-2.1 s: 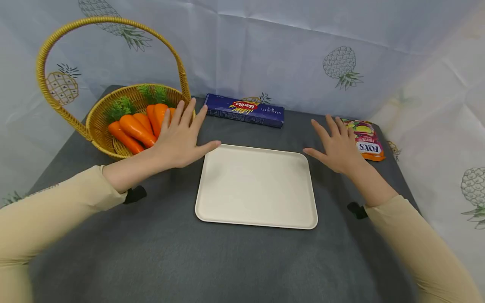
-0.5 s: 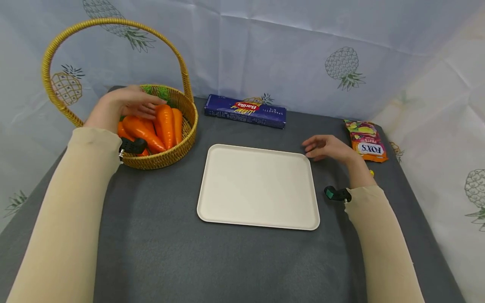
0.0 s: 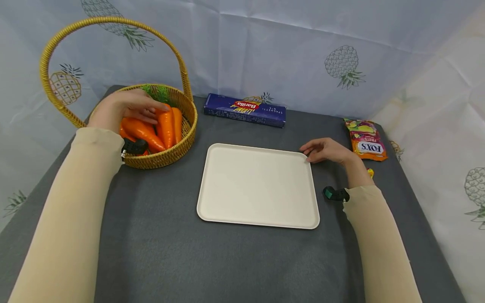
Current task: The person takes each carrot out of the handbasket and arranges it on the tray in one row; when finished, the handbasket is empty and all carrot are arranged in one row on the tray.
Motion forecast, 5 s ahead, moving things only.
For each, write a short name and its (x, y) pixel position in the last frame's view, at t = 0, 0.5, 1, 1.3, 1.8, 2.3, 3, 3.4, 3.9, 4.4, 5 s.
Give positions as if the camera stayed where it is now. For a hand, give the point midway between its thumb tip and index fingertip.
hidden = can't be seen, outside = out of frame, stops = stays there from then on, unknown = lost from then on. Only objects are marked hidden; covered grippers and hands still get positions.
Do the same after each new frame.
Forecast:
orange carrot with green top: (166, 127) (167, 128) (166, 128) (164, 127) (160, 116) (167, 104) (201, 123) (219, 134) (248, 154) (267, 165) (284, 176)
left hand: (163, 111) (168, 112) (165, 112) (165, 110) (154, 96) (161, 83) (198, 100) (217, 110) (248, 131) (269, 143) (284, 156)

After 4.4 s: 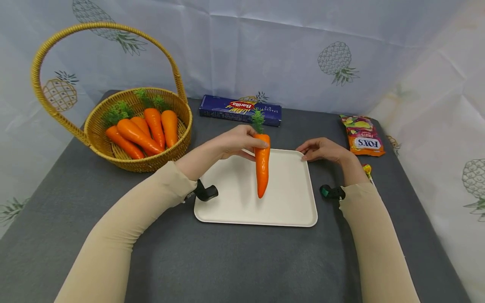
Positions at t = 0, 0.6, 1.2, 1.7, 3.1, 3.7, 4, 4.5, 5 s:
orange carrot with green top: (262, 164) (280, 174) (290, 182) (298, 185) (299, 186) (297, 185) (291, 186) stops
left hand: (264, 142) (279, 155) (291, 163) (299, 166) (296, 168) (291, 161) (288, 150) (279, 133) (265, 113)

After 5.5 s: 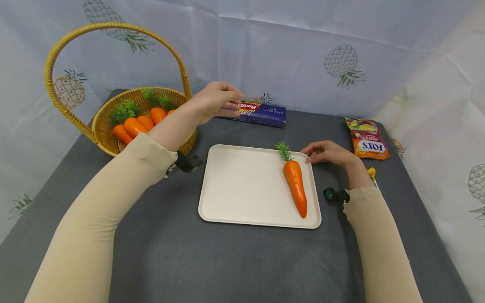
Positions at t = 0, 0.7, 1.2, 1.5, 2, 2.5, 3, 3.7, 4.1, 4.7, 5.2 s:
lighter orange carrot with green top: (171, 113) (171, 113) (171, 113) (171, 113) (171, 113) (171, 113) (171, 113) (180, 128) (182, 128) stops
left hand: (241, 93) (194, 76) (173, 78) (167, 80) (166, 87) (169, 93) (176, 103) (174, 108) (175, 107) (181, 108) (183, 113)

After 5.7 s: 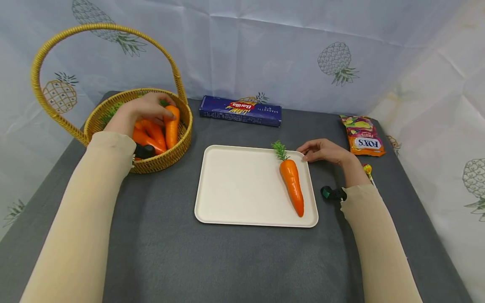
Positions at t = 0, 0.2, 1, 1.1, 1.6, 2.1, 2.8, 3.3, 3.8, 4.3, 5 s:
lighter orange carrot with green top: (172, 126) (170, 122) (167, 112) (167, 112) (170, 114) (178, 119) (197, 124) (216, 133) (235, 148) (251, 164) (265, 177)
left hand: (174, 111) (171, 106) (163, 91) (163, 91) (166, 93) (174, 97) (195, 100) (215, 110) (236, 125) (253, 142) (269, 155)

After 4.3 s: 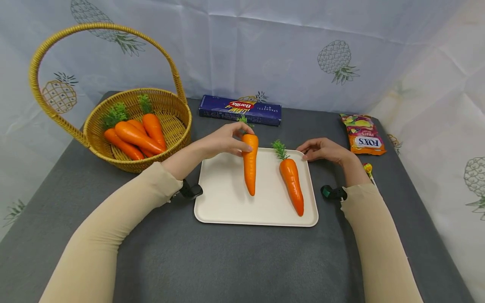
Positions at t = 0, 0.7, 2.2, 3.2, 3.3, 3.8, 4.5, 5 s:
lighter orange carrot with green top: (250, 163) (265, 176) (282, 189) stops
left hand: (252, 141) (269, 155) (280, 169) (275, 157) (275, 155) (270, 145) (254, 114) (230, 93)

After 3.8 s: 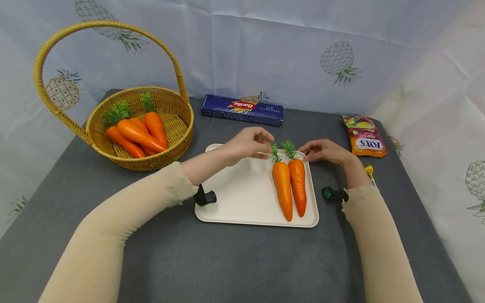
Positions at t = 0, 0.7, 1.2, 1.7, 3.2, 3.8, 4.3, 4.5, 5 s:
left hand: (272, 145) (256, 114) (233, 92) (208, 83) (159, 68) (147, 73) (141, 87) (141, 89) (152, 99)

